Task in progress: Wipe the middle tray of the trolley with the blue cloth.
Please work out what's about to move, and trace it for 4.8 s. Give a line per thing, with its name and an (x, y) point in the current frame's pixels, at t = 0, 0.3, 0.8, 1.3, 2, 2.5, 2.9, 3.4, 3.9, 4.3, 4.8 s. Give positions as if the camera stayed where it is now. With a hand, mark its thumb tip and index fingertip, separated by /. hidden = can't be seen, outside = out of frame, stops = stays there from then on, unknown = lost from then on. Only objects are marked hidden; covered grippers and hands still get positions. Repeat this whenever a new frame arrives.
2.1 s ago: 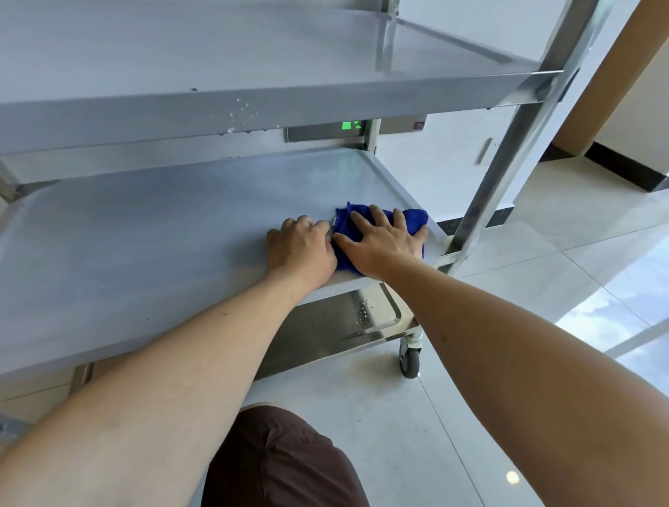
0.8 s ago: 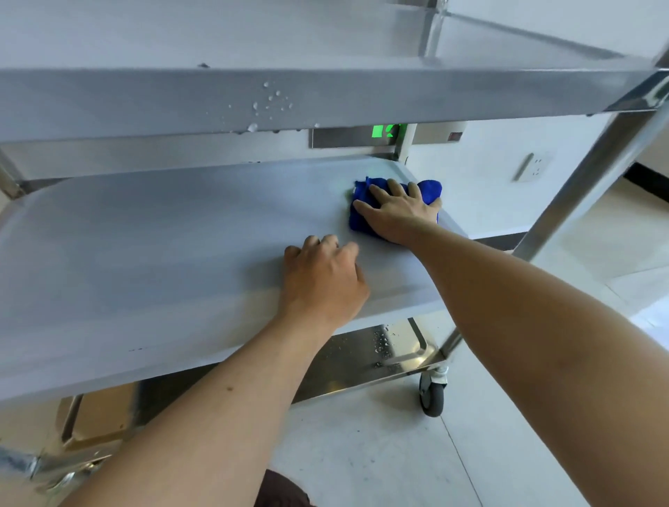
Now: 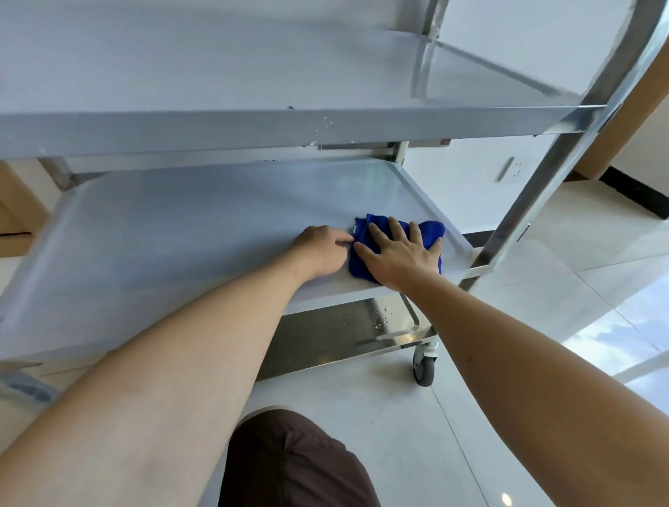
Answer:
blue cloth: (396, 247) (329, 254) (190, 276) (104, 265) (118, 229) (252, 233) (344, 229) (401, 207) (382, 181) (291, 185) (159, 205)
left hand: (340, 245)/(353, 241) (247, 248)/(247, 247) (42, 284)/(45, 281) (3, 289)/(16, 274) (53, 275)/(39, 277) (64, 277)/(54, 278) (289, 248)/(277, 246) (301, 246)/(290, 251) (304, 239)/(295, 248) (288, 236)/(286, 245) (57, 298)/(61, 303)
right hand: (360, 241)/(371, 221) (285, 253)/(299, 229) (128, 286)/(154, 252) (28, 282)/(59, 250) (64, 240)/(83, 219) (213, 233)/(225, 215) (312, 226)/(322, 211) (372, 201)/(383, 196) (351, 175)/(363, 170) (255, 186)/(268, 180) (108, 215)/(129, 202)

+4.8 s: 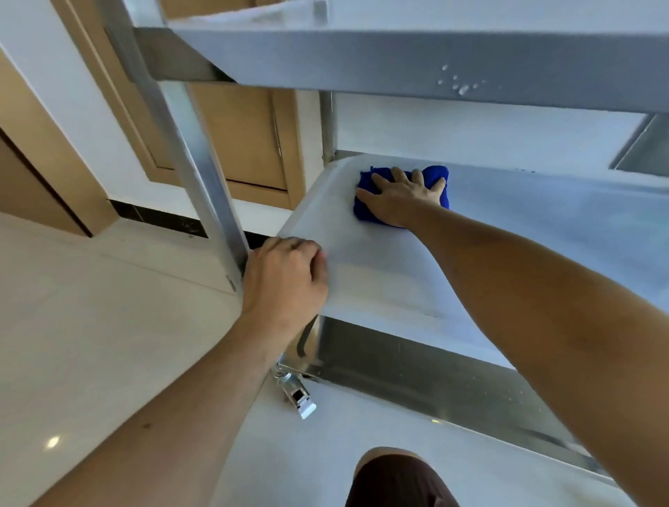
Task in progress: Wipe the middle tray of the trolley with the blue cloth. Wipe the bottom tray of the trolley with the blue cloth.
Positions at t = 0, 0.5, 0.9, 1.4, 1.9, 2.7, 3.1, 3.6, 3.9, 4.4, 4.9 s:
blue cloth: (401, 192) (358, 236) (352, 287) (332, 347) (349, 363) (353, 310) (362, 284) (362, 282) (363, 308) (393, 364) (424, 324)
left hand: (320, 252)/(316, 257) (298, 229)/(308, 227) (304, 231)/(315, 243) (281, 313)/(289, 296) (295, 382)/(299, 362) (317, 346)/(316, 331) (325, 341)/(318, 335) (327, 339)/(318, 331) (325, 333)/(320, 327) (354, 334)/(350, 328) (388, 353)/(387, 340)
right hand: (361, 190)/(374, 183) (308, 232)/(325, 213) (289, 296)/(311, 258) (315, 364)/(296, 331) (336, 379)/(331, 348) (325, 303)/(343, 284) (339, 275)/(353, 260) (339, 275)/(352, 263) (338, 302)/(352, 286) (365, 361)/(380, 333) (395, 320)/(412, 301)

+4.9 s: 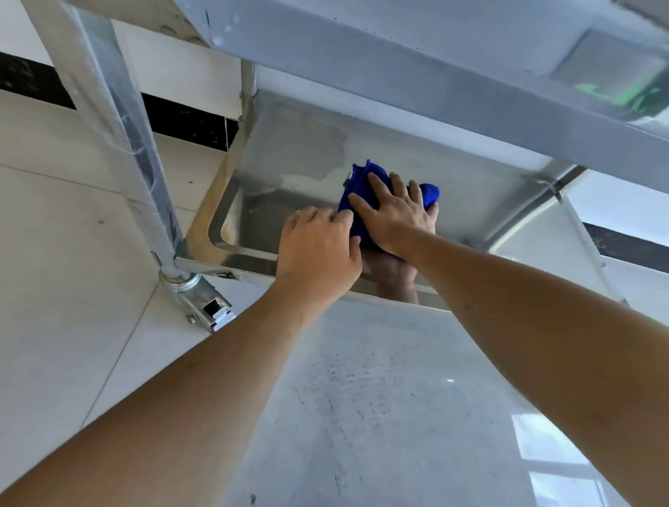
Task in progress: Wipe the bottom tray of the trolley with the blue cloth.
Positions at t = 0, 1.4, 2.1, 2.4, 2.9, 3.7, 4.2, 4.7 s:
blue cloth: (388, 203) (443, 258) (502, 272) (502, 242) (504, 198) (586, 288) (568, 254) (534, 207)
left hand: (354, 234)/(348, 220) (382, 247)/(343, 218) (478, 259)/(465, 261) (486, 266)/(458, 264) (488, 270)/(461, 263) (482, 271)/(458, 268) (482, 268)/(458, 270) (484, 270)/(462, 276)
right hand: (354, 197)/(369, 178) (414, 254)/(417, 226) (480, 267)/(470, 240) (481, 233)/(482, 212) (488, 185)/(487, 178) (564, 279)/(564, 256) (549, 240)/(551, 228) (516, 189)/(518, 191)

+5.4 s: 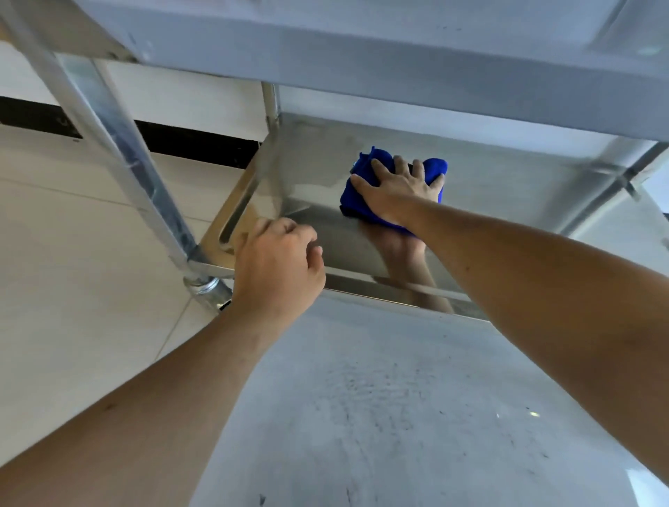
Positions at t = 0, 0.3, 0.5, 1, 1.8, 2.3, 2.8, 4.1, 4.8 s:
blue cloth: (392, 188) (303, 210) (285, 219) (429, 248) outside (585, 262) (414, 231) hidden hidden
left hand: (316, 247)/(312, 241) (270, 265)/(269, 253) (248, 284)/(257, 271) (366, 304)/(367, 286) (594, 334)/(581, 322) (485, 291)/(476, 271) (355, 259)/(350, 239) unknown
right hand: (355, 175)/(373, 165) (254, 203)/(279, 180) (237, 225)/(257, 198) (392, 243)/(400, 217) (642, 283)/(648, 267) (543, 240)/(556, 230) (371, 219)/(390, 198) unknown

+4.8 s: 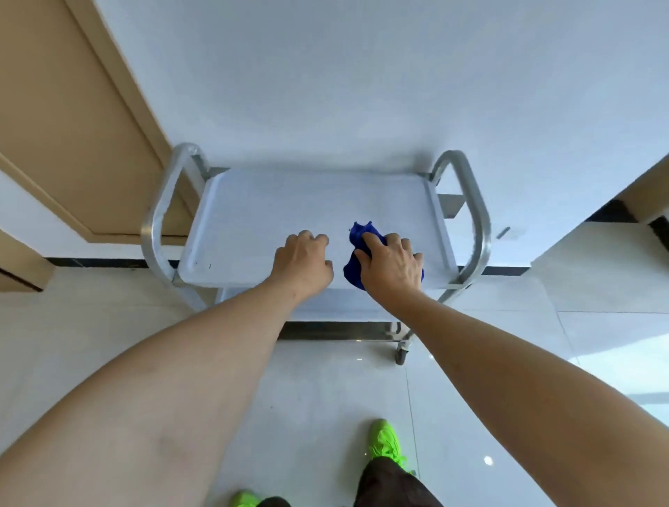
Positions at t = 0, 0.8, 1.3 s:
blue cloth: (378, 257) (483, 197) (469, 197)
left hand: (328, 258)/(322, 240) (447, 191)/(439, 182) (435, 201)/(427, 193)
right hand: (364, 247)/(369, 247) (471, 184)/(471, 188) (459, 214)/(453, 198)

